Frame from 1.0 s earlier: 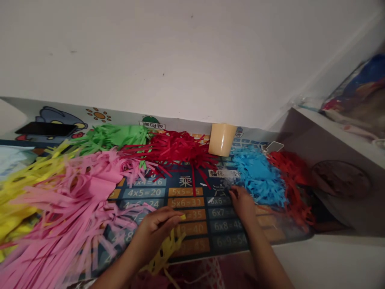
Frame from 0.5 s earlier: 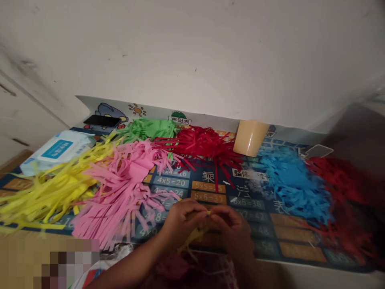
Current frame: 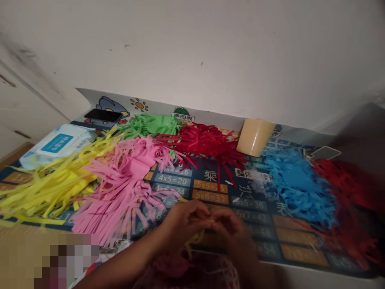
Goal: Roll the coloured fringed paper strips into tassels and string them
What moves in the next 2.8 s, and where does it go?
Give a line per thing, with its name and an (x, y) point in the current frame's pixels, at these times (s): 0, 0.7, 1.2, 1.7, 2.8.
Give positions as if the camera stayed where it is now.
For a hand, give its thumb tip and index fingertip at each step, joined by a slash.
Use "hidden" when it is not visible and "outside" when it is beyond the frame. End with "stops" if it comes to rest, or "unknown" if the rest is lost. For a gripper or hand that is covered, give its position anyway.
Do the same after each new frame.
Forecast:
yellow paper tassel: (195, 237) (194, 236) (191, 215) (183, 258) (205, 252)
left hand: (211, 221)/(209, 219) (211, 228)/(210, 224) (215, 242)/(213, 245) (194, 235)/(186, 240) (211, 257)/(208, 260)
right hand: (212, 223)/(211, 218) (215, 226)/(216, 231) (218, 241)/(217, 248) unknown

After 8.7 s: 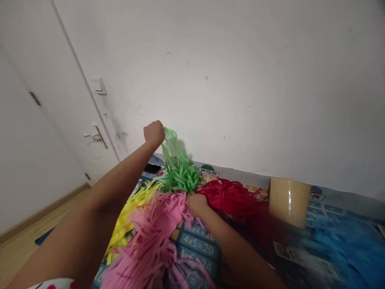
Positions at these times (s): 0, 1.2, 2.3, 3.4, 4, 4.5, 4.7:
green fringed paper strip: (173, 151) (233, 259) outside outside outside outside outside
left hand: (169, 131)/(166, 127) (205, 285)/(222, 272) outside outside (228, 283)/(223, 287) (228, 279)/(231, 277) outside
right hand: (186, 202)/(189, 198) (259, 257)/(227, 247) outside outside outside outside outside

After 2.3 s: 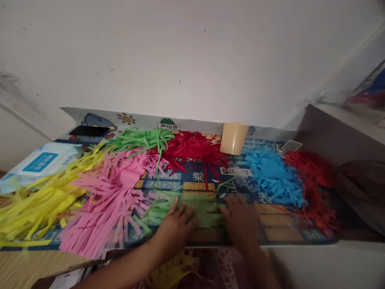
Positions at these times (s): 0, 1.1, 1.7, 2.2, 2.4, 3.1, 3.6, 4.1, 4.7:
green fringed paper strip: (202, 211) (197, 210) (196, 207) (197, 207) (201, 205) (193, 202) stops
left hand: (191, 234)/(199, 218) (184, 217)/(186, 214) (185, 201)/(182, 205) (185, 199)/(188, 197) (187, 209)/(187, 213) (182, 206)/(185, 205) (184, 197)/(179, 203) (187, 202)/(188, 202) (185, 203)/(188, 203)
right hand: (219, 212)/(221, 201) (209, 211)/(206, 217) (205, 198)/(207, 205) (212, 197)/(213, 200) (216, 211)/(210, 205) (204, 205)/(205, 210) (204, 198)/(208, 203) (206, 204)/(205, 203) (203, 203)/(202, 205)

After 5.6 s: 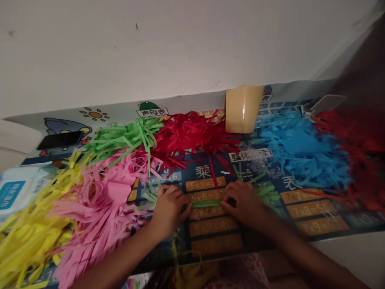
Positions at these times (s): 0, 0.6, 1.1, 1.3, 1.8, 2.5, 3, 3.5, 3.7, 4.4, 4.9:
green fringed paper strip: (206, 204) (207, 204) (206, 203) (207, 202) (209, 197) (222, 277) (218, 270) (185, 251) (189, 270) outside (194, 283)
left hand: (190, 201)/(187, 207) (200, 207)/(198, 208) (193, 205)/(195, 204) (193, 201)/(192, 203) (201, 199)/(203, 202) (207, 241)/(213, 240) (215, 238)/(221, 237) (175, 210)/(180, 219) (197, 221)/(198, 227) (205, 246)/(208, 248) (219, 265)/(214, 249)
right hand: (223, 200)/(226, 203) (216, 200)/(218, 204) (220, 200)/(222, 202) (220, 199)/(221, 200) (215, 198)/(217, 204) (216, 241)/(220, 244) (215, 232)/(217, 235) (252, 170)/(249, 169) (244, 182)/(242, 182) (214, 243)/(213, 244) (212, 245)/(216, 247)

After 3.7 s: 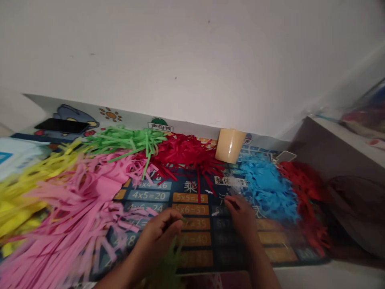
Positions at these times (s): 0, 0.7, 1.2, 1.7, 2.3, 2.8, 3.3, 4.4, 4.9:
green fringed paper strip: (168, 261) (169, 286) (168, 277) (167, 285) outside outside outside outside outside
left hand: (184, 219)/(182, 226) (186, 240)/(188, 246) (195, 255)/(192, 248) (182, 281)/(181, 278) outside outside outside outside outside
right hand: (224, 200)/(222, 200) (193, 243)/(192, 244) (190, 247)/(193, 249) (193, 273)/(192, 282) outside outside outside outside unknown

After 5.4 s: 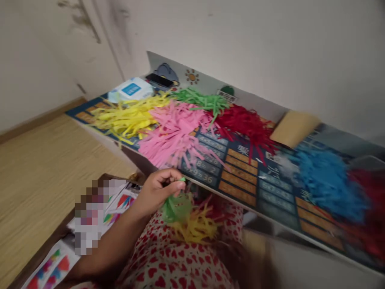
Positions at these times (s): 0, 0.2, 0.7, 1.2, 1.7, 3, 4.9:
green fringed paper strip: (177, 206) (202, 214) (207, 214) (201, 207) (215, 239) (211, 228) (236, 273)
thin white string: hidden hidden (299, 263) (314, 282) (268, 253) (227, 207) outside
left hand: (189, 185)/(185, 190) (238, 251)/(233, 249) (241, 232)/(229, 232) (233, 227)/(228, 231) (236, 217)/(229, 214) (222, 206)/(215, 203) (283, 282)/(275, 283)

